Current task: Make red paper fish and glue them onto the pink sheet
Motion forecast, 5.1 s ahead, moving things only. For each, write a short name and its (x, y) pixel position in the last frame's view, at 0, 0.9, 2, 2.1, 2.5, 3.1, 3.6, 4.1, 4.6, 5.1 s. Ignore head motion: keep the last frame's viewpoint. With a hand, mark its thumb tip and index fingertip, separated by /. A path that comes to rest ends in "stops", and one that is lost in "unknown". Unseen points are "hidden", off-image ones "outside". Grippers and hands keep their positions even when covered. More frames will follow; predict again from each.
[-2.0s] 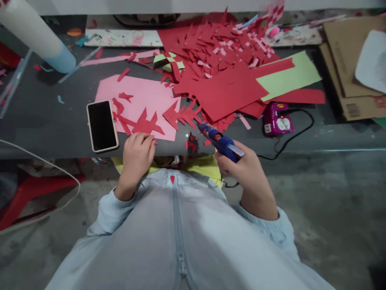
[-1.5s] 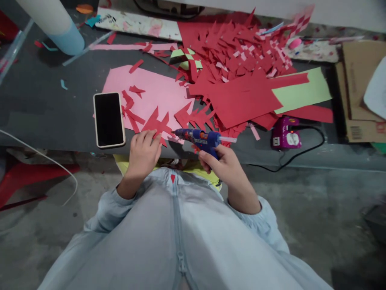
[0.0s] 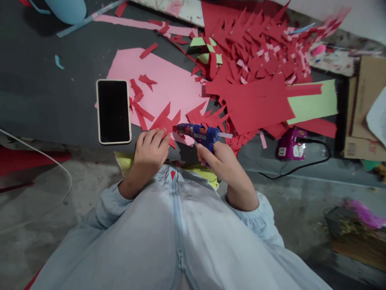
blue hot glue gun: (201, 135) (202, 132) (200, 135) (200, 135) (200, 136) (215, 128) (224, 99) (211, 99) (197, 106) (192, 107)
red paper strip: hidden hidden hidden hidden (140, 114) (151, 115) (177, 126) (181, 122) (177, 124) hidden
left hand: (166, 147)/(172, 135) (166, 147)/(171, 135) (142, 132)/(146, 120) (143, 132)/(147, 123) (143, 125)/(146, 128) (134, 113)/(137, 117) (168, 119)/(162, 128) (164, 139)/(167, 134) (170, 141)/(173, 127) (173, 140)/(174, 127)
right hand: (194, 145)/(201, 158) (194, 143)/(199, 157) (193, 146)/(200, 157) (194, 146)/(200, 157) (194, 146)/(200, 157) (197, 146)/(201, 144) (188, 126)/(198, 115) (195, 119)/(199, 112) (187, 122)/(194, 113) (185, 123)/(191, 113)

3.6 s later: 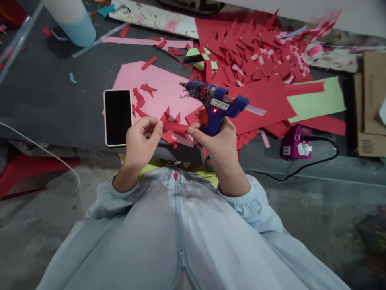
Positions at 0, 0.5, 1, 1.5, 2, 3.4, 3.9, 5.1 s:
blue hot glue gun: (216, 101) (208, 102) (195, 108) (191, 109) (192, 109) (242, 114) (264, 120) (256, 149)
red paper fish: (168, 134) (166, 128) (167, 126) (167, 124) (166, 123) (166, 124) (167, 123) (172, 123)
left hand: (166, 121)/(162, 130) (165, 140)/(168, 136) (171, 143)/(173, 129) (173, 141)/(174, 129) (175, 141)/(174, 127) (181, 144)/(179, 124) (184, 146)/(183, 127) (166, 127)/(159, 124)
right hand: (184, 127)/(194, 117) (194, 121)/(198, 114) (186, 125)/(193, 115) (185, 126)/(190, 116) (185, 125)/(192, 116) (219, 129)/(221, 132) (234, 134)/(237, 136) (251, 157)/(262, 150)

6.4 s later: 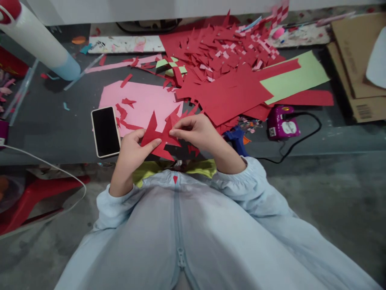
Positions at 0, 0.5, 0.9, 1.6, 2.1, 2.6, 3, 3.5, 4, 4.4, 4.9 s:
red paper fish: (157, 138) (137, 136) (133, 131) (154, 134) (155, 137) (155, 137) (152, 137) (149, 137) (152, 128) stops
spiky red paper double-fish cutout: (179, 118) (179, 118) (179, 118) (179, 118) (179, 118) (179, 118) (179, 118) (179, 118) (187, 119) (189, 118) (204, 120)
left hand: (163, 140)/(157, 141) (139, 139)/(135, 136) (136, 134)/(131, 130) (149, 134)/(151, 133) (134, 149)/(144, 140) (152, 156)/(160, 147) (153, 159)/(160, 147) (155, 155)/(159, 143) (174, 123)/(168, 115) (172, 122)/(172, 121) (182, 128)/(191, 127)
right hand: (168, 133)/(173, 139) (206, 128)/(205, 130) (218, 138)/(218, 140) (207, 146)/(207, 147) (202, 147)/(203, 149) (202, 139)/(200, 142) (196, 137)/(211, 148) (207, 134)/(212, 142) (214, 132)/(216, 142) (220, 123)/(221, 136) (226, 121)/(203, 121)

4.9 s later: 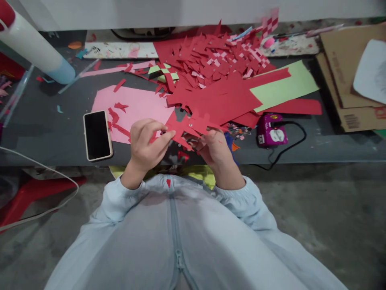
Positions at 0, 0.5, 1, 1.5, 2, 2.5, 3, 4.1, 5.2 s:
spiky red paper double-fish cutout: (186, 130) (183, 136) (169, 143) (147, 140) (153, 141) (168, 154) (168, 149) (169, 152) (158, 141)
left hand: (168, 136)/(175, 135) (156, 132)/(162, 126) (172, 139)/(163, 138) (154, 131)/(145, 130) (155, 139)/(146, 137) (166, 157)/(161, 150) (169, 151)/(162, 144) (168, 159)/(161, 149) (163, 142)/(155, 134)
right hand: (205, 132)/(189, 129) (190, 134)/(189, 135) (177, 146)/(177, 144) (189, 167)/(184, 159) (195, 151)/(188, 126) (175, 143)/(177, 142) (177, 136)/(177, 135) (175, 144)/(175, 137) (220, 140)/(219, 129)

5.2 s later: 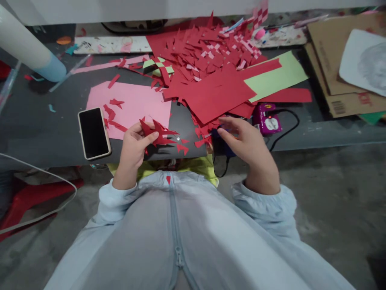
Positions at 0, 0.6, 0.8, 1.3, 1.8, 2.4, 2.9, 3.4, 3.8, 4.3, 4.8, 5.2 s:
blue hot glue gun: (222, 133) (226, 134) (227, 134) (263, 132) (241, 141) (231, 142) (231, 143) (232, 142) (231, 144) (229, 144) stops
spiky red paper double-fish cutout: (158, 133) (173, 132) (173, 135) (174, 136) (176, 139) (177, 137) (178, 139) (179, 135) stops
left hand: (162, 134)/(154, 128) (177, 133)/(168, 128) (175, 138)/(167, 134) (173, 139)/(165, 136) (175, 141)/(172, 138) (174, 144)/(176, 140) (173, 144)/(176, 141) (173, 145)/(177, 142) stops
right hand: (218, 131)/(217, 120) (220, 143)/(230, 137) (224, 142)/(231, 137) (243, 147)/(245, 144) (231, 158)/(221, 161) (223, 159)/(216, 165) (222, 161)/(218, 166) (222, 161)/(218, 166) (221, 161)/(219, 168) (220, 162)/(221, 169) (221, 163)/(222, 170) (220, 163)/(223, 171)

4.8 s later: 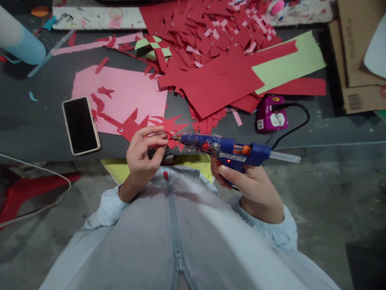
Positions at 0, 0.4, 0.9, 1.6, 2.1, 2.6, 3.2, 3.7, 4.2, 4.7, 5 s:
blue hot glue gun: (225, 150) (224, 150) (224, 149) (254, 134) (262, 109) (258, 109) (273, 108) (277, 114) (273, 119) (270, 118) (264, 116)
spiky red paper double-fish cutout: (171, 133) (171, 133) (170, 132) (167, 132) (179, 140) (180, 140) (186, 139) (182, 141) stops
left hand: (165, 144)/(168, 144) (165, 144)/(167, 143) (165, 144)/(167, 143) (164, 144)/(162, 140) (167, 152)/(165, 148) (168, 154)/(162, 151) (178, 150)/(171, 146) (179, 141)/(168, 130) (181, 143)/(169, 133) (185, 141)/(183, 138) (182, 141)/(183, 136)
right hand: (215, 167)/(216, 173) (215, 167)/(218, 174) (214, 165)/(213, 170) (226, 160)/(224, 151) (219, 131)/(224, 127) (218, 128)/(222, 118) (204, 135)/(228, 121) (204, 134)/(228, 123) (202, 136)/(219, 126) (201, 137)/(215, 129) (202, 136)/(219, 125)

